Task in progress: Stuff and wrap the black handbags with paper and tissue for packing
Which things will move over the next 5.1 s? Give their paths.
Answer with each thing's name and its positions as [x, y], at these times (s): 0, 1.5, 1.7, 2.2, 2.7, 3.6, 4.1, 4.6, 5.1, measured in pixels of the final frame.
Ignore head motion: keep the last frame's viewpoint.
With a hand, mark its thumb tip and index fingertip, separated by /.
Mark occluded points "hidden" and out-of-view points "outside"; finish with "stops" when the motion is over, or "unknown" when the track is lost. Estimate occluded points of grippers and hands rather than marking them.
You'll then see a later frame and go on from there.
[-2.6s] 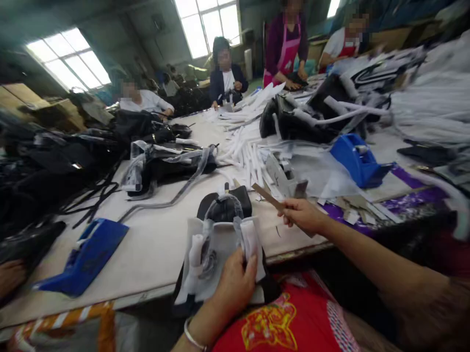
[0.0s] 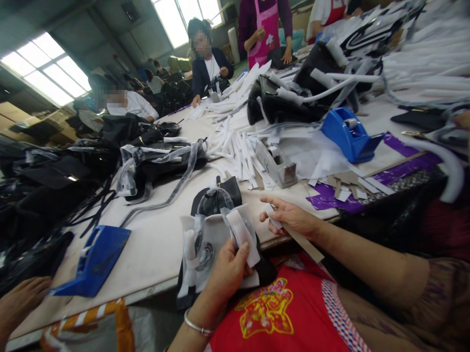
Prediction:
black handbag: [220, 242] [220, 242] [220, 242] [221, 241] [217, 242] [209, 249] [208, 251] [210, 250] [211, 248]
brown cardboard strip: [294, 233] [304, 252] [302, 249] [299, 251] hidden hidden hidden hidden hidden
left hand: [251, 242]/[250, 246] [248, 243]/[249, 245] [249, 243]/[249, 246] [250, 243]/[249, 246] [249, 244]/[249, 247] [243, 250]/[244, 249] [242, 249]/[244, 249] [247, 248]/[249, 251] [249, 249]/[248, 251]
right hand: [268, 215]/[261, 202] [262, 220]/[264, 233] [262, 219]/[266, 233] [256, 230]/[264, 238] [256, 233]/[258, 240] [241, 247]/[239, 245] [233, 250]/[234, 241] [238, 253]/[236, 245] [241, 244]/[243, 243]

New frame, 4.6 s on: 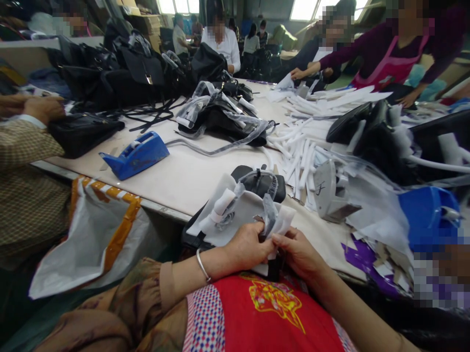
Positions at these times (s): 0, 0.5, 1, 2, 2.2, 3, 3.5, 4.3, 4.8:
white foam wrapping piece: [281, 226] [280, 228] [282, 229] [282, 232] [281, 232] [282, 230] [278, 228] [269, 213] [270, 220]
left hand: [278, 241]/[273, 244] [277, 242]/[271, 243] [281, 242]/[271, 244] [280, 242]/[270, 251] [282, 240]/[271, 248] [275, 230]/[272, 248] [267, 234]/[265, 252] [273, 241]/[271, 241] [270, 242]/[272, 245]
right hand: [273, 239]/[266, 231] [269, 233]/[269, 234] [270, 235]/[271, 233] [277, 236]/[271, 240] [275, 237]/[267, 242] [279, 236]/[278, 240] [274, 230]/[273, 238] [266, 226]/[256, 221] [259, 233]/[255, 239]

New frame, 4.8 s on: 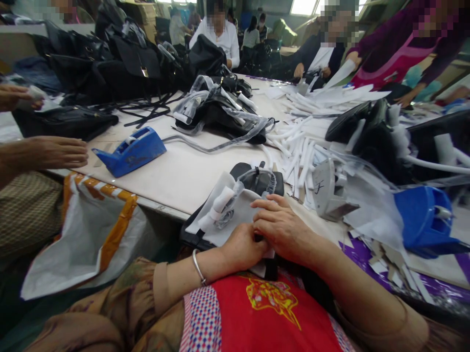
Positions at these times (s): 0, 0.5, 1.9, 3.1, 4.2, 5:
white foam wrapping piece: [271, 220] [272, 226] [273, 225] [268, 241] [264, 241] [271, 222]
right hand: [260, 233]/[256, 239] [278, 230]/[273, 235] [292, 248]/[275, 244] [260, 228]/[268, 235] [254, 232]/[260, 234] [277, 243]/[267, 236]

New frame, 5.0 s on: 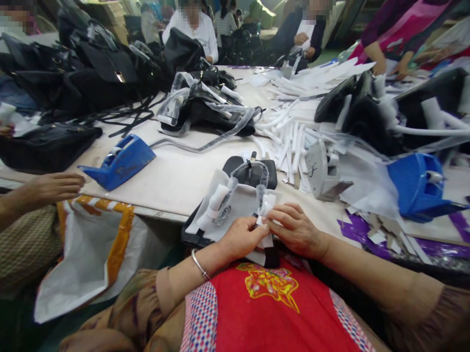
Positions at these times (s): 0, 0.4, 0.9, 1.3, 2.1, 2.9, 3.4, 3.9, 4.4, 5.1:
left hand: [271, 227]/[266, 237] [273, 224]/[269, 236] [273, 223]/[268, 234] [276, 223]/[269, 233] [272, 224]/[268, 234] [266, 225]/[265, 233] [271, 226]/[270, 234] [274, 226]/[272, 233] [277, 224]/[273, 232] [232, 197]/[234, 190]
right hand: [275, 230]/[264, 226] [308, 214]/[305, 202] unknown

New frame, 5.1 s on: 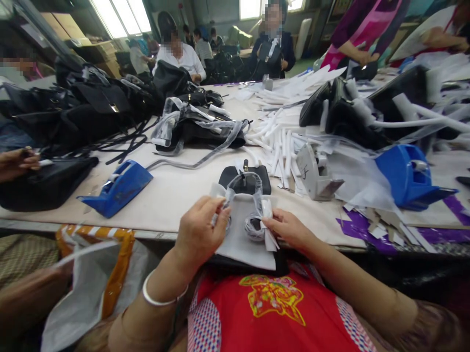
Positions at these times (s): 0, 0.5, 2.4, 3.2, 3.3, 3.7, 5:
black handbag: [241, 220] [238, 222] [256, 214] [253, 223] [253, 222] [246, 226] [249, 231]
left hand: [228, 212]/[229, 204] [216, 194]/[223, 188] [267, 188]/[265, 181] [220, 230]/[220, 238] [221, 213]/[219, 222] [216, 188]/[218, 193] [250, 190]/[240, 196]
right hand: [264, 219]/[265, 224] [272, 202]/[264, 196] [309, 198]/[286, 194] unknown

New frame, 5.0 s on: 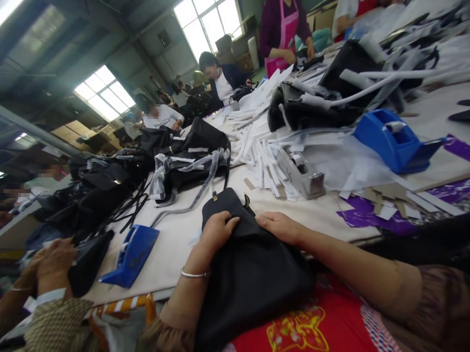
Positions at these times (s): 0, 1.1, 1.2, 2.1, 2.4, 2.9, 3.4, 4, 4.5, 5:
left hand: [237, 218]/[231, 227] [240, 214]/[249, 210] [240, 214]/[249, 211] [227, 223]/[222, 207] [211, 252]/[197, 245] [202, 254]/[203, 262] [197, 242]/[204, 253] [197, 254]/[203, 257] [200, 248]/[206, 259] [201, 249]/[204, 256]
right hand: [253, 218]/[252, 229] [259, 237]/[252, 235] [263, 239]/[258, 241] [247, 221]/[252, 224] [247, 222]/[254, 225] [247, 223]/[256, 225] [247, 223]/[256, 227] [244, 227]/[255, 232] stops

